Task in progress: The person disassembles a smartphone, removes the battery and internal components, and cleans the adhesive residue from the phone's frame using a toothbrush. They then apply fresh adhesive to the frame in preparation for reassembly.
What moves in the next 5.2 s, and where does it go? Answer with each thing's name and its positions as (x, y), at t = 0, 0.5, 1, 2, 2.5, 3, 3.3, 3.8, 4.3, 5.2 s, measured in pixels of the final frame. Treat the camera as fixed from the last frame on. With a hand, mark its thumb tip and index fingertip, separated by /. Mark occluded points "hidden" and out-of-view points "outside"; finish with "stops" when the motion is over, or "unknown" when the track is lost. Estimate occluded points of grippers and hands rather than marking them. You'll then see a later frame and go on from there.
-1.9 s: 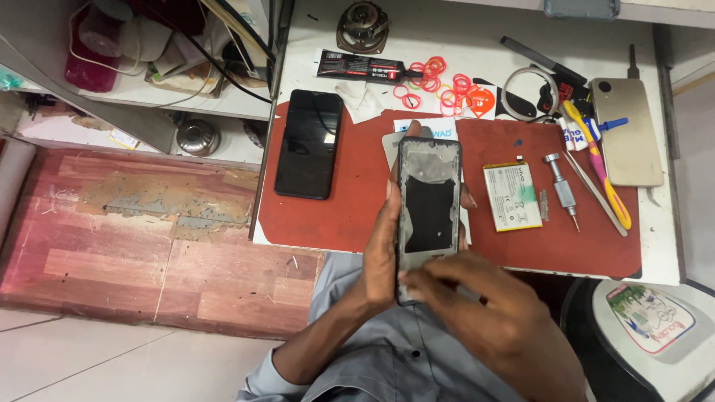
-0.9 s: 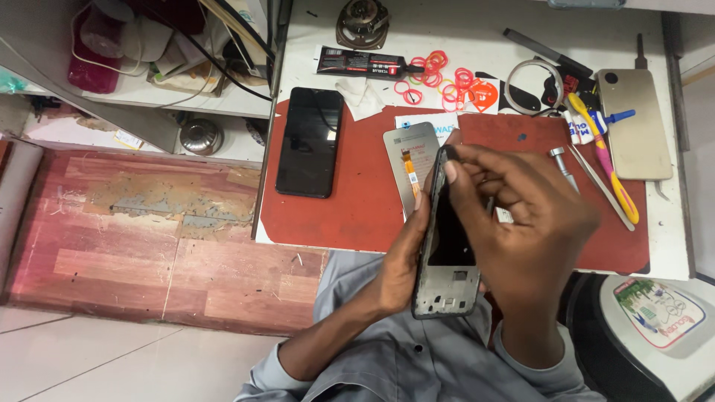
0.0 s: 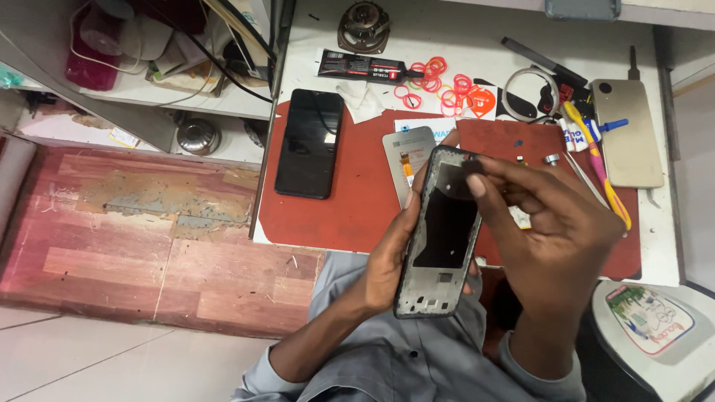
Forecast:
grey and black smartphone frame: (440, 232) (446, 241) (442, 227) (453, 240) (452, 236) (448, 248) (432, 235) (448, 235) (453, 236) (457, 239)
small dark scraper blade: (471, 166) (441, 182) (447, 180) (460, 176) (422, 197) (431, 197) (439, 191) (452, 182) (466, 172) (427, 195)
left hand: (405, 195)/(439, 155) (412, 205)/(465, 214) (393, 191)/(432, 137) (413, 214)/(441, 163) (416, 225)/(437, 171) (411, 210)/(449, 167) (388, 192)/(423, 151) (396, 190)/(437, 145) (400, 207)/(441, 151) (407, 214)/(458, 172)
right hand: (478, 182)/(492, 159) (450, 193)/(458, 172) (455, 254)/(458, 238) (464, 188)/(477, 168) (425, 209)/(443, 192) (445, 200)/(452, 184) (422, 254)/(420, 238) (463, 234)/(470, 216) (473, 185)/(488, 168) (434, 207)/(452, 190)

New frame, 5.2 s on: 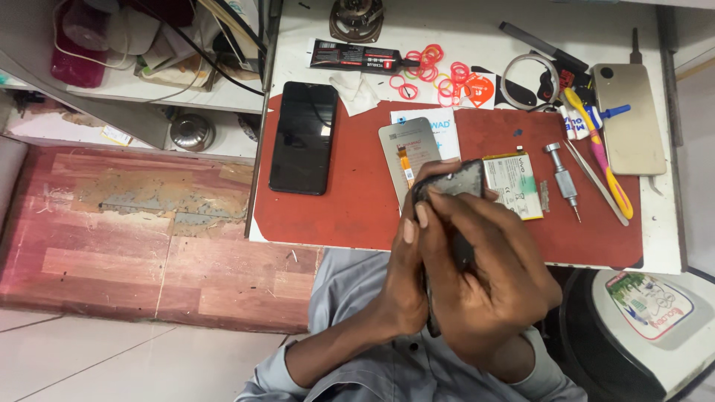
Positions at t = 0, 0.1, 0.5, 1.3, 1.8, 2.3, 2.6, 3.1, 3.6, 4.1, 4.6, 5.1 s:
grey and black smartphone frame: (452, 240) (449, 242) (438, 255) (451, 249) (446, 247) (408, 201) (412, 201) (414, 174) (432, 177) (446, 195) (451, 197) (454, 199)
small dark scraper blade: (421, 195) (414, 199) (429, 190) (457, 171) (431, 176) (459, 166) (473, 161) (494, 155) (491, 165) (395, 174) (389, 181) (389, 184)
left hand: (401, 216)/(453, 170) (398, 215)/(448, 172) (391, 221)/(440, 174) (410, 202)/(457, 160) (410, 201)/(447, 170) (368, 152)/(423, 143) (382, 146)/(435, 144) (359, 175)/(400, 116) (452, 221)/(387, 143) (454, 233)/(424, 157) (453, 236)/(397, 139) (456, 237)/(407, 146)
right hand: (428, 208)/(447, 190) (421, 210)/(441, 193) (426, 236)/(431, 216) (467, 185)/(477, 162) (439, 188)/(451, 166) (394, 243)/(384, 220) (404, 265)/(395, 250) (499, 170)/(500, 152) (495, 172)/(503, 158) (403, 187)/(412, 160) (401, 193)/(409, 168) (401, 196)/(407, 174)

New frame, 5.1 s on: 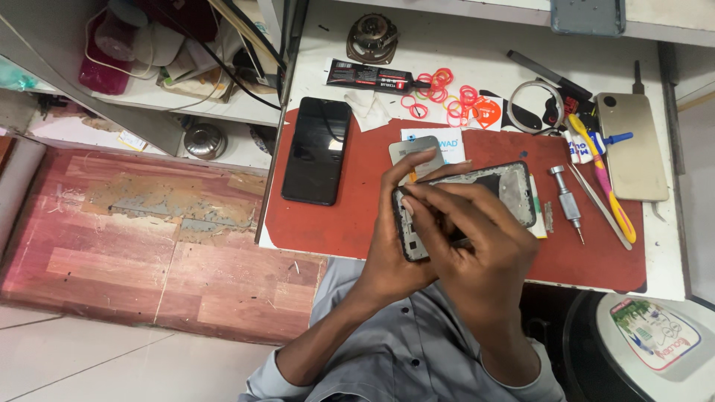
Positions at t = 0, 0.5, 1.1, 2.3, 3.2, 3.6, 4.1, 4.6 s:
grey and black smartphone frame: (465, 211) (456, 222) (474, 235) (472, 237) (444, 254) (444, 253) (453, 267) (452, 267)
small dark scraper blade: (403, 193) (410, 198) (418, 203) hidden (429, 184) (426, 185) (447, 203) (428, 203)
left hand: (466, 247)/(421, 158) (454, 265)/(428, 178) (469, 277)/(447, 191) (466, 284)/(450, 207) (398, 215)/(437, 163) (402, 213)/(445, 170) (412, 229)/(451, 185) (413, 228)/(452, 184)
right hand: (414, 205)/(421, 185) (409, 239)/(398, 220) (431, 215)/(437, 193) (439, 266)/(425, 249) (440, 194)/(450, 174) (432, 191)/(446, 172) (457, 212)/(471, 195) (440, 209)/(456, 193)

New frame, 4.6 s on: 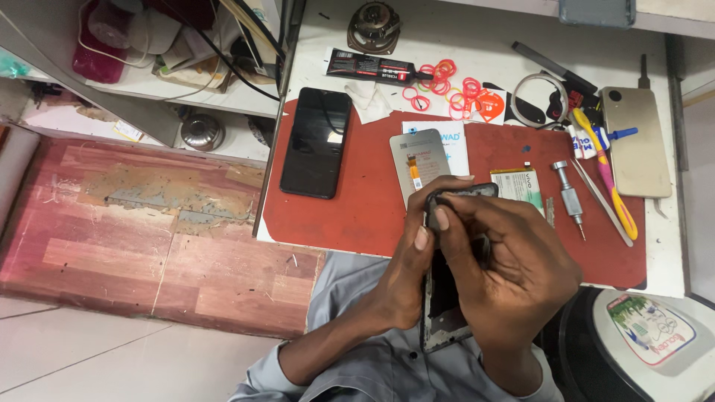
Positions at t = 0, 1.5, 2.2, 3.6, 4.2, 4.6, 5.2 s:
grey and black smartphone frame: (458, 268) (456, 273) (451, 275) (436, 266) (431, 244) (441, 249) (444, 252)
small dark scraper blade: (435, 202) hidden (441, 200) hidden hidden (452, 199) (452, 175)
left hand: (419, 227)/(459, 182) (413, 234)/(454, 189) (409, 225)/(455, 184) (405, 207)/(457, 215) (399, 182)/(444, 176) (405, 184)/(473, 204) (413, 188)/(480, 216)
right hand: (447, 209)/(464, 192) (440, 220)/(453, 201) (450, 211)/(462, 190) (432, 226)/(435, 206) (421, 330)/(409, 308) (465, 212)/(471, 186) (458, 190)/(471, 163)

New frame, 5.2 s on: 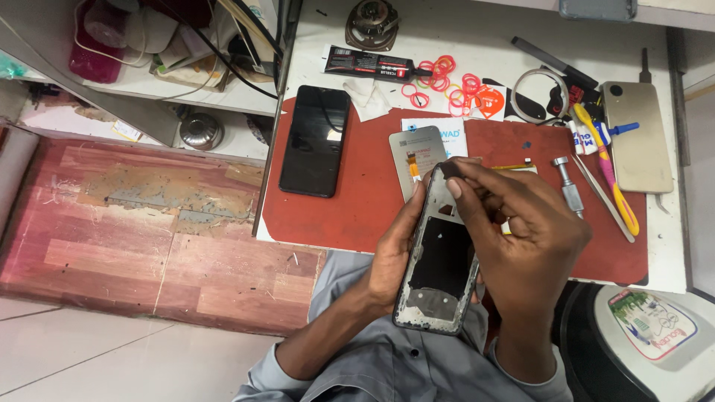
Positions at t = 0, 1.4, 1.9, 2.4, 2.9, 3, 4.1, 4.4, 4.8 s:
grey and black smartphone frame: (442, 248) (434, 250) (436, 250) (423, 233) (435, 256) (435, 245) (451, 200) (460, 208) (461, 211)
small dark scraper blade: (449, 170) (449, 181) (448, 171) (462, 180) (475, 188) (481, 172) (526, 169) (410, 194) (403, 194)
left hand: (411, 184)/(478, 211) (408, 179)/(465, 172) (409, 186)/(465, 184) (385, 171)/(431, 156) (419, 179)/(458, 154) (407, 175)/(454, 148) (469, 245)/(410, 160) (465, 242)/(412, 150) (456, 245)/(419, 158)
right hand: (455, 185)/(468, 157) (457, 196)/(469, 169) (456, 184)/(471, 160) (409, 266)/(406, 239) (487, 200)/(489, 181) (491, 185)/(494, 164) (523, 177)/(538, 170) (421, 209)/(429, 184) (416, 210)/(422, 186)

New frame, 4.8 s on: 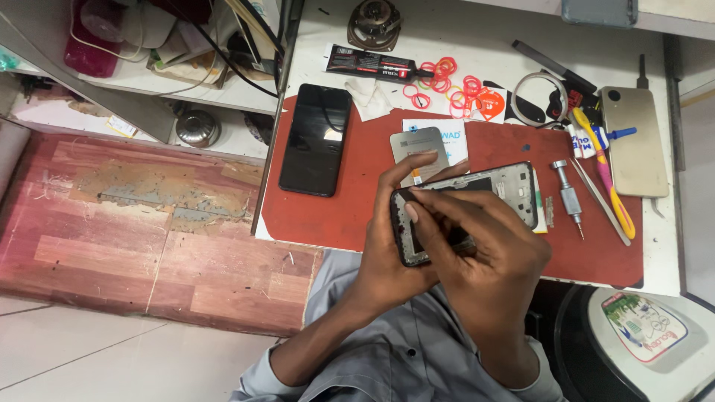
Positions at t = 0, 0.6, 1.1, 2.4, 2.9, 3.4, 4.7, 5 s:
grey and black smartphone frame: (465, 213) (471, 230) (478, 231) (484, 241) (481, 240) (485, 243) (494, 248) (499, 241)
small dark scraper blade: (407, 195) (411, 205) (415, 212) (408, 239) (411, 230) hidden hidden hidden
left hand: (459, 247)/(424, 159) (469, 275)/(442, 197) (476, 271)/(447, 200) (471, 284)/(443, 207) (471, 282)/(441, 209) (474, 287)/(446, 215) (481, 301)/(454, 212) (489, 293)/(460, 190)
right hand: (420, 212)/(426, 188) (425, 236)/(419, 212) (429, 222)/(431, 199) (429, 245)/(424, 224) (430, 237)/(428, 213) (432, 239)/(430, 218) (638, 281)/(634, 265) (521, 264)/(541, 246)

